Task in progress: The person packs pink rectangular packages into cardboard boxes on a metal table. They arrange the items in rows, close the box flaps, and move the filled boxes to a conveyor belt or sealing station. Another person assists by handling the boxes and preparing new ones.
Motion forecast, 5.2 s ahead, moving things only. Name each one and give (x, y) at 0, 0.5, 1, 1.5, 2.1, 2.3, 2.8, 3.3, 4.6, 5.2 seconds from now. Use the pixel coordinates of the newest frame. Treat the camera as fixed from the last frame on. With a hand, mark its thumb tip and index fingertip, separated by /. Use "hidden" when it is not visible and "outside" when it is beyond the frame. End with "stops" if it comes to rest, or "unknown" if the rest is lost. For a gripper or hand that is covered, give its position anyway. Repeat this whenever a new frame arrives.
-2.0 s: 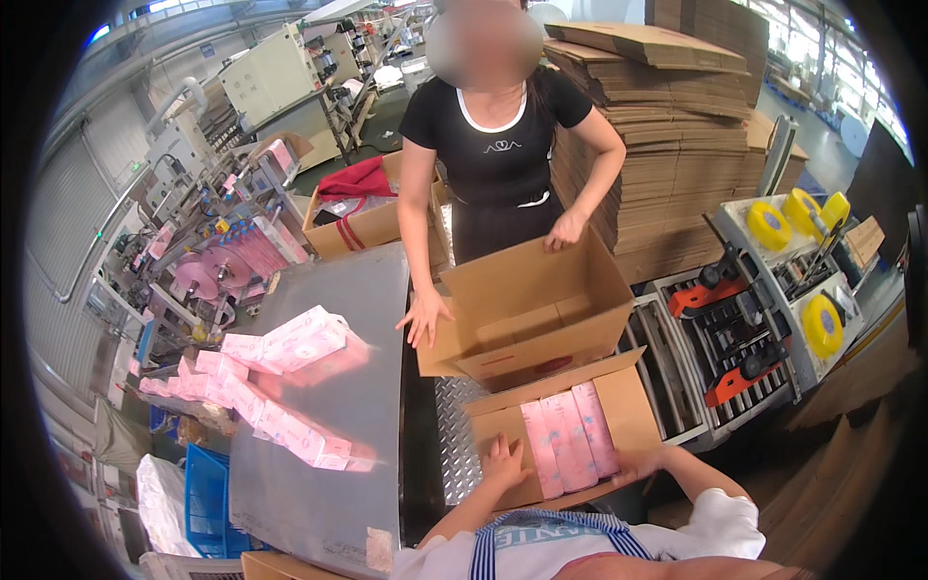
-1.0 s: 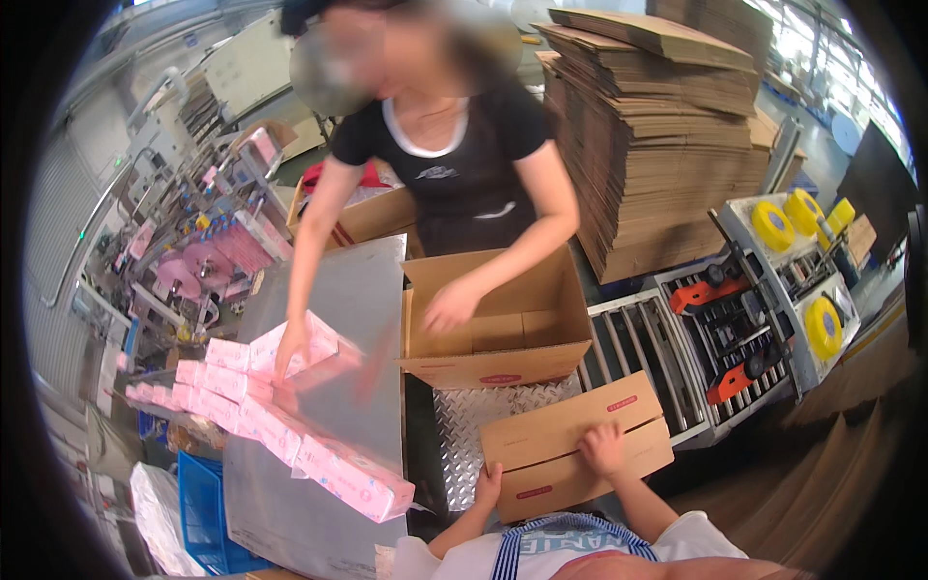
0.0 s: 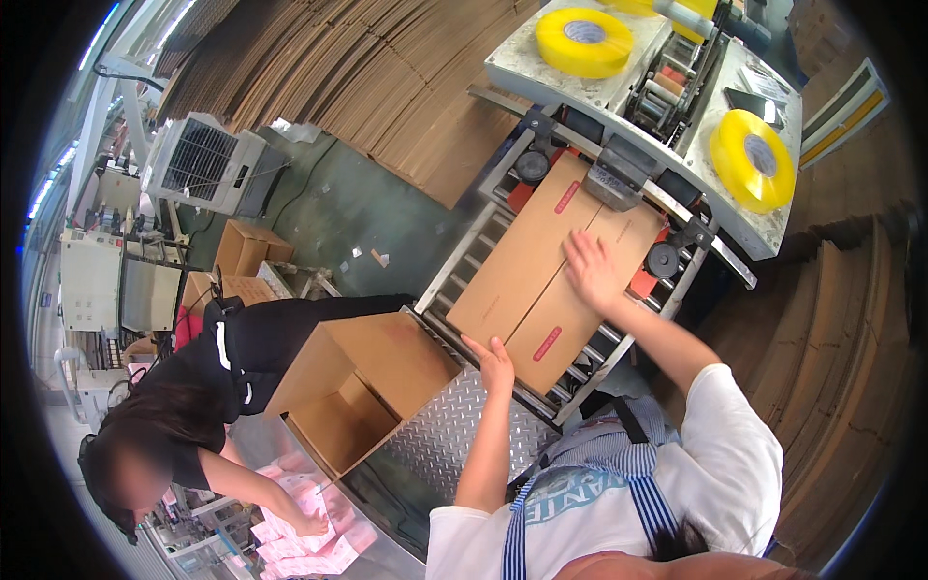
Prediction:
left hand: (494, 339)/(458, 337) (533, 371)/(534, 361) (342, 542)/(338, 527) (357, 546)/(348, 545) (340, 528)/(332, 526) (379, 530)/(364, 525) (400, 540)/(382, 537) (401, 535)/(379, 533) (406, 545)/(400, 539) (359, 514)/(352, 507)
right hand: (566, 273)/(565, 246) (578, 303)/(564, 288) (588, 336)/(583, 322) (593, 410)/(594, 398) (609, 421)/(606, 406) (688, 459)/(685, 456) unknown

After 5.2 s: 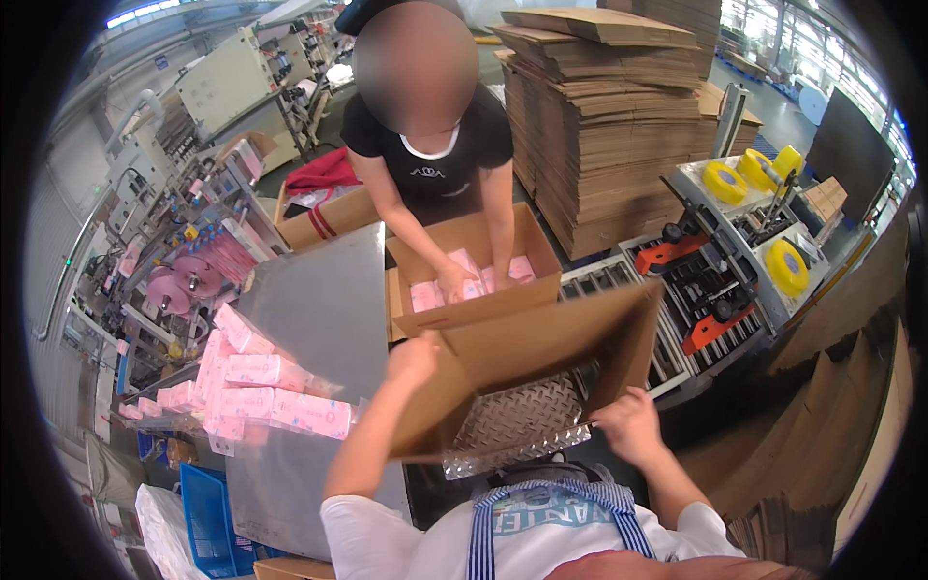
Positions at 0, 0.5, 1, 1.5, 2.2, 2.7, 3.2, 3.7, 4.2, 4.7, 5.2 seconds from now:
cardboard box: (522, 380) (550, 397) (535, 402) (500, 422) (537, 396) (537, 420) (490, 413) stops
pair of pink packages: hidden hidden hidden hidden hidden hidden (302, 392) (336, 425) (449, 441) stops
left hand: (437, 348)/(429, 342) (509, 394)/(513, 384) (506, 429)/(494, 402) (408, 412)/(387, 398) (434, 415)/(427, 412) (441, 446)/(434, 441) (315, 380)/(303, 372) (344, 451)/(327, 437) (430, 443)/(426, 425) (435, 437)/(434, 433) (308, 431)/(276, 418)
right hand: (611, 424)/(604, 417) (618, 441)/(610, 422) (564, 339)/(557, 318) (616, 379)/(608, 389) (568, 395)/(568, 374) (637, 388)/(645, 384) (394, 440)/(374, 396) (370, 416)/(376, 400) (485, 421)/(485, 412) (497, 450)/(492, 434) (346, 354)/(334, 332)

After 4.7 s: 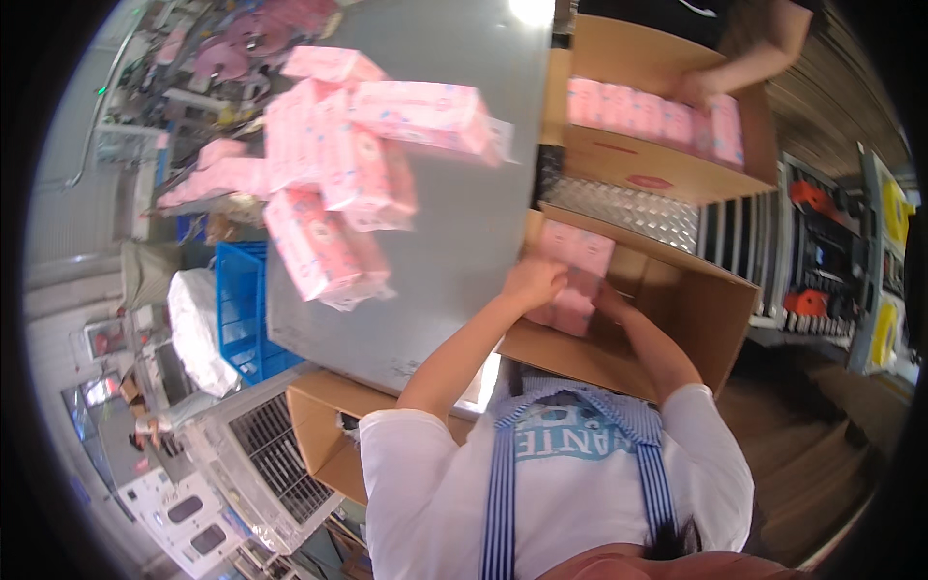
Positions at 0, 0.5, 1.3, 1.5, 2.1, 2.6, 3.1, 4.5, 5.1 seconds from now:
three pink packages: hidden hidden (340, 261) (376, 284) (683, 272) (659, 277) (653, 267) stops
clear plastic scrap: hidden hidden hidden hidden hidden hidden hidden (546, 267) (475, 346)
left hand: (549, 276)/(546, 268) (386, 240)/(344, 218) (337, 296)/(365, 278) (378, 328)/(400, 310) (608, 253)/(611, 258) (412, 343)/(405, 337) (386, 365)/(375, 362) (523, 285)/(515, 265) (468, 349)/(461, 341)
right hand: (590, 298)/(589, 276) (472, 146)/(462, 113) (469, 169)/(468, 173) (516, 227)/(506, 212) (726, 265)/(730, 254) (635, 235)/(643, 206) (601, 254)/(600, 244) (563, 254)/(556, 248) (608, 297)/(610, 295)

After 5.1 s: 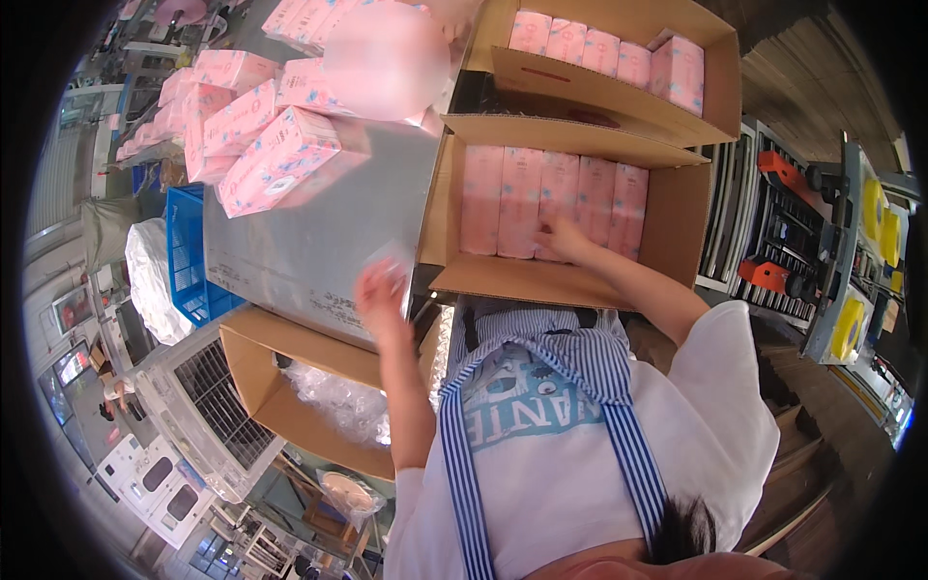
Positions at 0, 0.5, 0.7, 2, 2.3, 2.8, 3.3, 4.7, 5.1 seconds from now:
pair of pink packages: hidden hidden hidden (370, 168) (534, 215) (486, 213) stops
three pink packages: hidden hidden hidden hidden hidden (233, 144) (247, 150) (619, 241) (602, 229)
left hand: (378, 278)/(372, 271) (364, 374)/(363, 383) (354, 376)/(352, 382) (366, 237)/(348, 202) (481, 249)/(465, 198) (365, 171)/(356, 145) (223, 167)/(198, 170) (543, 207)/(559, 217) (549, 239)/(558, 213)
right hand: (539, 236)/(543, 234) (557, 180)/(561, 176) (550, 181)/(556, 179) (418, 217)/(412, 161) (564, 253)/(576, 220) (545, 225)/(554, 214) (504, 189)/(503, 175) (711, 251)/(679, 235) (639, 230)/(653, 217)

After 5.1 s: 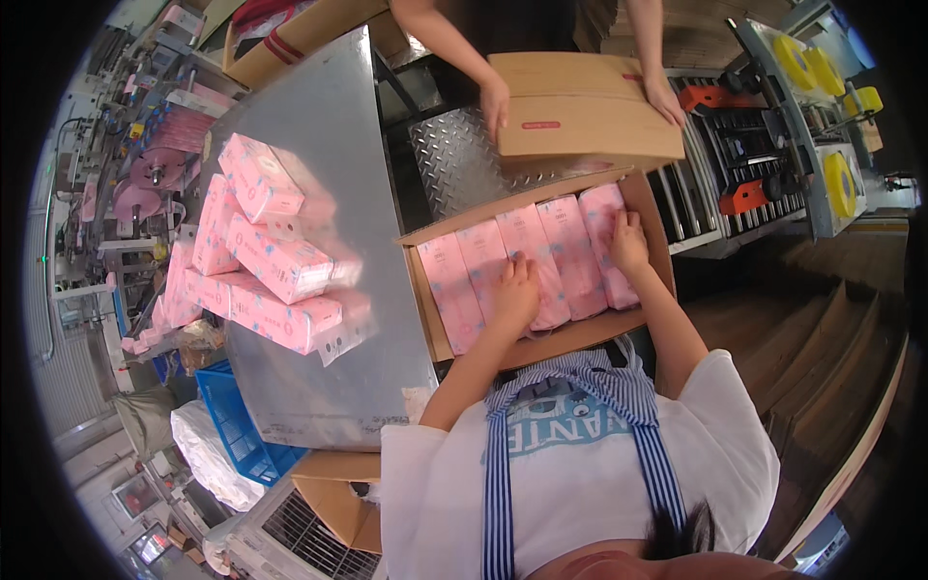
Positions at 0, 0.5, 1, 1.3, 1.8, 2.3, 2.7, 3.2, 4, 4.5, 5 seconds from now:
cardboard box: (536, 273) (536, 273) (536, 273) (536, 273) (536, 273) (536, 273) (536, 273) (536, 273) (555, 244) (643, 188) (666, 171)
pink package: (283, 316) (283, 316) (294, 328) (330, 345) (319, 429) (314, 433) (313, 433) (255, 399) hidden hidden hidden
pink package: (278, 258) (263, 265) (299, 292) (277, 336) (222, 432) (222, 432) (222, 432) (222, 432) hidden hidden hidden
pink package: hidden (209, 309) (209, 309) (209, 309) (211, 320) (242, 396) stops
pink package: (261, 177) (261, 177) (261, 177) (261, 177) (261, 177) (253, 175) (309, 257) (307, 369) hidden hidden hidden
left hand: (535, 289)/(531, 264) (293, 258)/(258, 263) (338, 340)/(294, 344) (346, 355)/(314, 370) (344, 416)/(315, 438) (339, 422)/(304, 433) (338, 423)/(303, 434) (283, 413)/(256, 397) (540, 301)/(534, 286) (586, 246)/(562, 231) (569, 246)/(521, 235)
right hand: (608, 239)/(614, 221) (585, 281)/(586, 266) (356, 283)/(319, 276) (312, 306)/(319, 269) (262, 311)/(235, 283) (282, 213)/(274, 203) (367, 266)/(349, 262) (339, 360)/(328, 336) (660, 205)/(656, 192) (698, 222)/(690, 200) (673, 118)/(671, 102)

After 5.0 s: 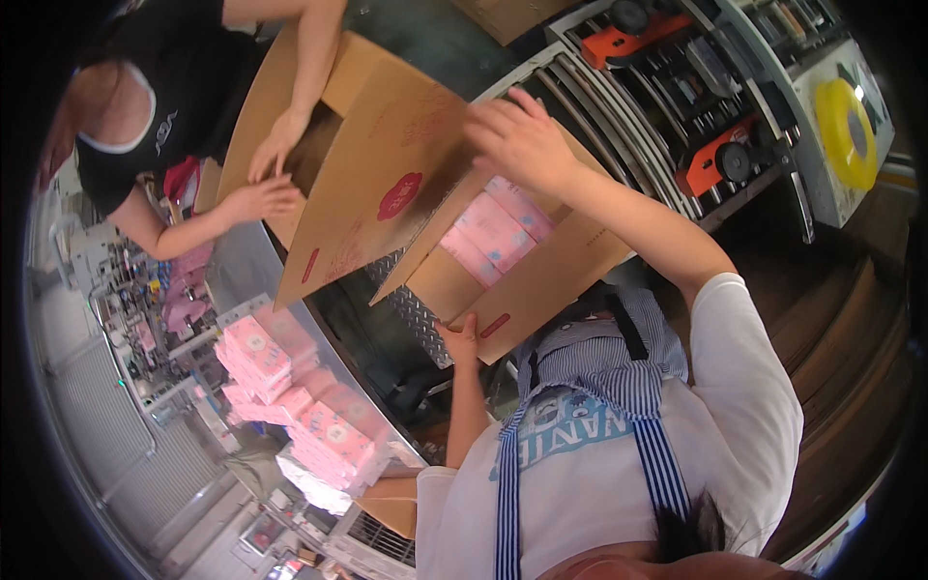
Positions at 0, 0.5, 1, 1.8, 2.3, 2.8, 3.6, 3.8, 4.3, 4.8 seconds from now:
cardboard box: (508, 249) (578, 180) (655, 118) (716, 124) (716, 124) hidden hidden hidden hidden hidden
cardboard box: hidden hidden hidden hidden (810, 534) outside (470, 377) (426, 377) (469, 357) (445, 333)
left hand: (472, 315)/(432, 313) (471, 256)/(461, 253) (539, 170)/(509, 160) (484, 315)/(482, 306) (465, 340)/(468, 343) (440, 393)/(407, 388) (373, 395)/(363, 395) (343, 384)/(341, 388) (374, 361)/(372, 357) (402, 373)/(404, 349)
right hand: (499, 170)/(486, 152) (608, 111)/(610, 101) (609, 168)/(620, 141) (889, 295)/(902, 286) (852, 500)/(854, 499) (587, 550)/(590, 551) (449, 435)/(425, 431) (459, 447)/(444, 444) (534, 370)/(550, 339) (499, 359)/(507, 330)

